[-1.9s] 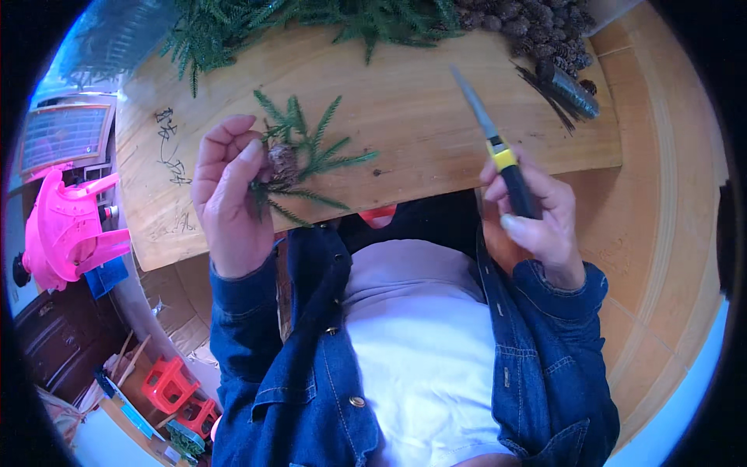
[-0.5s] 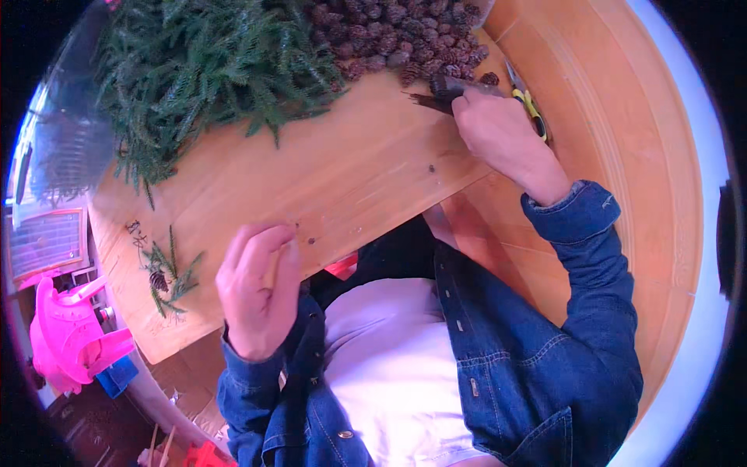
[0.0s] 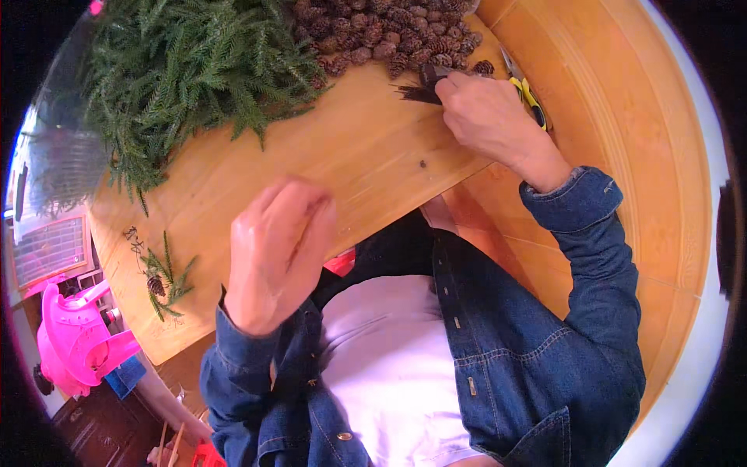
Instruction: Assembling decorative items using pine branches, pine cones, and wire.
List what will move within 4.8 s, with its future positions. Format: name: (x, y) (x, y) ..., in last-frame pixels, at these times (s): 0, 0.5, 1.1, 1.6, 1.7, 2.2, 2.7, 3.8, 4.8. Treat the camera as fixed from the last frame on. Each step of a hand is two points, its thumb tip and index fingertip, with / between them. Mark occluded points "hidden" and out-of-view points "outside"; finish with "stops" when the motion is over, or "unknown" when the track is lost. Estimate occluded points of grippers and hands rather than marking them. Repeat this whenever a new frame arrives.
small brown pine cone: hidden hidden (320, 79) (295, 220) (293, 223) (285, 228) (289, 229) (304, 228) (311, 244)
thin brown wire piece: hidden hidden hidden (315, 227) (305, 242) (302, 238) (304, 235) (312, 230) (328, 243)
left hand: (321, 208)/(317, 200) (345, 54)/(342, 51) (316, 89)/(317, 75) (279, 236)/(281, 205) (279, 242)/(278, 209) (278, 248)/(266, 219) (294, 247)/(272, 225) (283, 238)/(287, 210) (287, 231)/(308, 218)
right hand: (454, 102)/(456, 99) (454, 99)/(460, 98) (462, 100)/(461, 94) (344, 232)/(338, 226) (329, 245)/(321, 241) (325, 246)/(317, 241) (326, 247)/(319, 241) (329, 239)/(313, 221) (354, 244)/(344, 241)

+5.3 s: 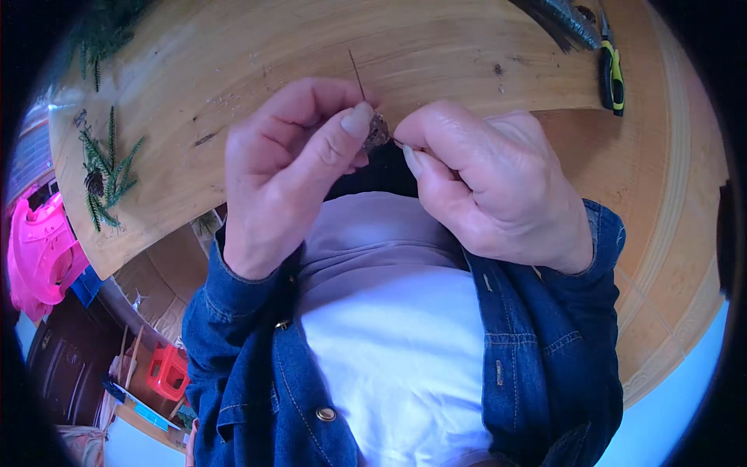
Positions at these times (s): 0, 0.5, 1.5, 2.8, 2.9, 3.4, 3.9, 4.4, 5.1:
small brown pine cone: (372, 132) (382, 147) (367, 170) (357, 163) (353, 158) (342, 131) (333, 115) (315, 106) (318, 155)
thin brown wire piece: (389, 138) (402, 110) (381, 130) (379, 116) (372, 106) (389, 110) (368, 81) (332, 51) (338, 130)
left hand: (358, 116)/(366, 99) (383, 171)/(388, 125) (380, 194)/(361, 138) (363, 185)/(355, 142) (359, 179)/(350, 139) (354, 153)/(346, 106) (342, 136)/(340, 100) (314, 121)/(329, 97) (316, 161)/(348, 144)
right hand: (420, 156)/(411, 148) (443, 180)/(431, 171) (383, 104)/(380, 114) (375, 170)/(382, 159) (369, 162)/(379, 153) (364, 119)/(372, 112) (338, 91)/(352, 86) (330, 84)/(342, 75) (334, 141)/(336, 120)

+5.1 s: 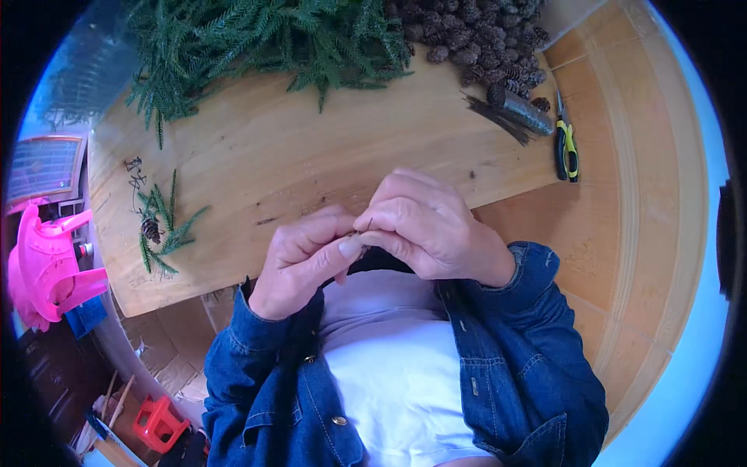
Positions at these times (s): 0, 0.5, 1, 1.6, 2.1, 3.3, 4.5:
small brown pine cone: (355, 242) (355, 263) (359, 259) (371, 225) (361, 204) (369, 171) (381, 197)
thin brown wire piece: (368, 226) hidden hidden hidden (371, 167) (373, 142) (368, 170)
left hand: (353, 245)/(370, 235) (358, 275)/(374, 261) (365, 273)/(374, 256) (364, 236)/(374, 197) (358, 210)/(356, 199) (335, 201)/(339, 168) (207, 111)/(213, 91)
right hand: (365, 234)/(370, 222) (382, 264)/(374, 257) (388, 261)/(400, 251) (380, 224)/(412, 220) (365, 183)/(398, 191) (361, 190)/(350, 173) (380, 212)/(374, 196)

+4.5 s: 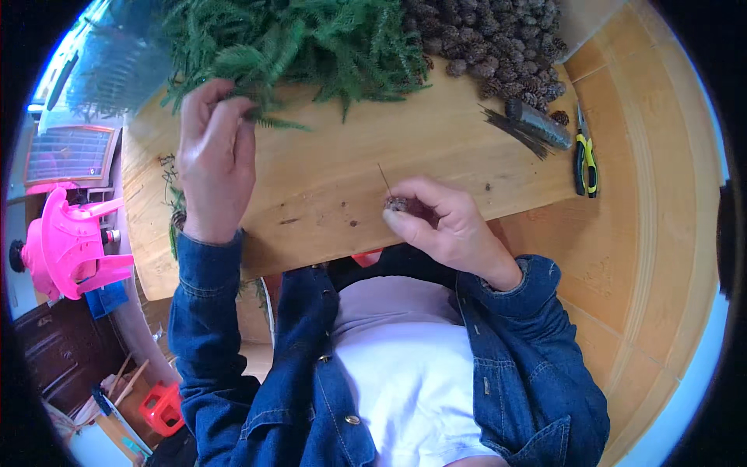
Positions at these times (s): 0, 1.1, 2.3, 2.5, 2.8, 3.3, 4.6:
small brown pine cone: (397, 205) (348, 161) (324, 211) (321, 201) (325, 186) (332, 209) (328, 212)
thin brown wire piece: (385, 180) (345, 133) (308, 185) (305, 177) (311, 161) (319, 191) (308, 189)
green pine sprig: (257, 105) (314, 179) (301, 194) (301, 191) (308, 187) (307, 186) (317, 198)
left hand: (238, 118)/(243, 101) (286, 188)/(278, 156) (264, 205)/(277, 185) (278, 205)/(282, 177) (306, 213)/(291, 169) (288, 209)/(272, 183) (303, 216)/(301, 203)
right hand: (395, 219)/(390, 204) (351, 157)/(334, 153) (324, 233)/(316, 204) (320, 219)/(311, 197) (325, 197)/(316, 185) (333, 217)/(324, 208) (333, 214)/(322, 186)

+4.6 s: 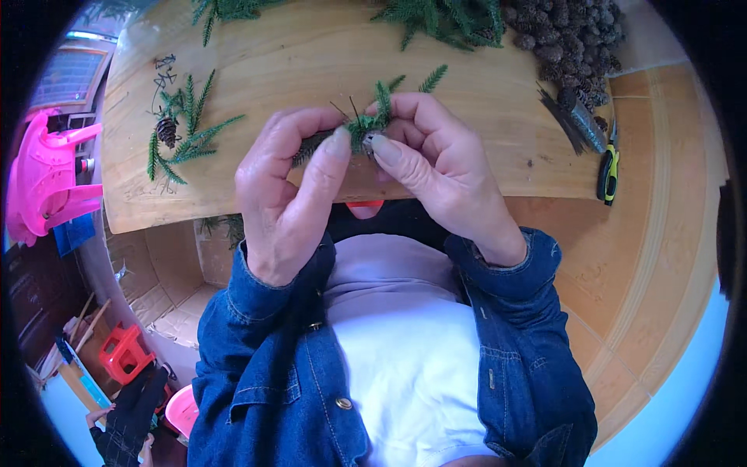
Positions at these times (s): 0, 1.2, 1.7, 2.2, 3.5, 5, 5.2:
small brown pine cone: (372, 145) (391, 145) (396, 152) (383, 149) (374, 189) hidden hidden
thin brown wire piece: (354, 111) (370, 97) (377, 93) (384, 88) hidden hidden hidden
green pine sprig: (362, 124) (381, 120) (386, 116) (384, 122) (395, 187) (426, 160) (406, 152)
left hand: (339, 142)/(338, 127) (366, 122)/(358, 112) (371, 127)/(365, 117) (366, 119)/(364, 106) (392, 150)/(397, 143) (404, 159)/(398, 144) (383, 157)/(377, 141)
right hand: (382, 146)/(368, 112) (388, 147)/(384, 107) (416, 122)/(422, 75) (406, 97)/(404, 62) (414, 160)/(414, 145) (422, 147)/(442, 151) (434, 135)/(439, 151)

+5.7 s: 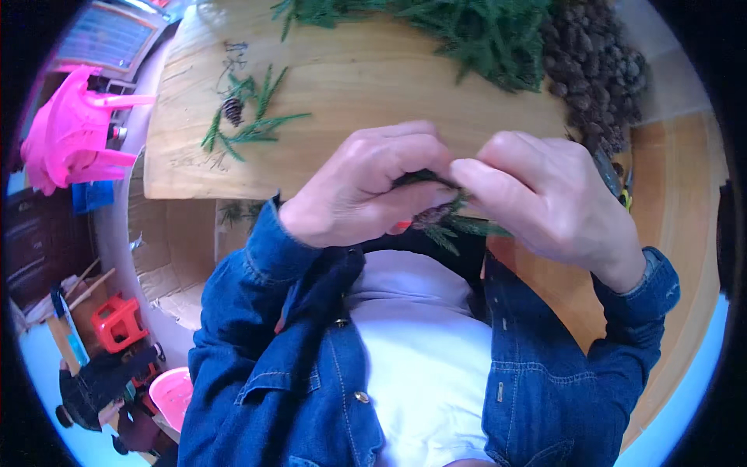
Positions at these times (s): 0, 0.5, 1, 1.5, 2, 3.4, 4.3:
yellow and black pliers: (627, 196) (627, 196) (627, 196) (627, 196) (627, 196) (621, 200) (470, 218)
small brown pine cone: (433, 212) hidden hidden hidden (448, 216) (394, 178) (378, 172)
green pine sprig: (453, 218) (480, 200) (482, 202) (485, 184) (469, 205) (417, 165) (403, 163)
left hand: (439, 194)/(445, 179) (458, 199)/(463, 187) (462, 201)/(466, 185) (458, 194)/(465, 181) (450, 195)/(455, 183) (399, 145)/(397, 146) (383, 131)/(388, 132)
right hand: (483, 200)/(469, 174) (485, 200)/(495, 197) (503, 202)/(501, 173) (501, 207)/(514, 207) (500, 208)/(500, 182) (610, 211)/(622, 214) (480, 278)/(477, 246)

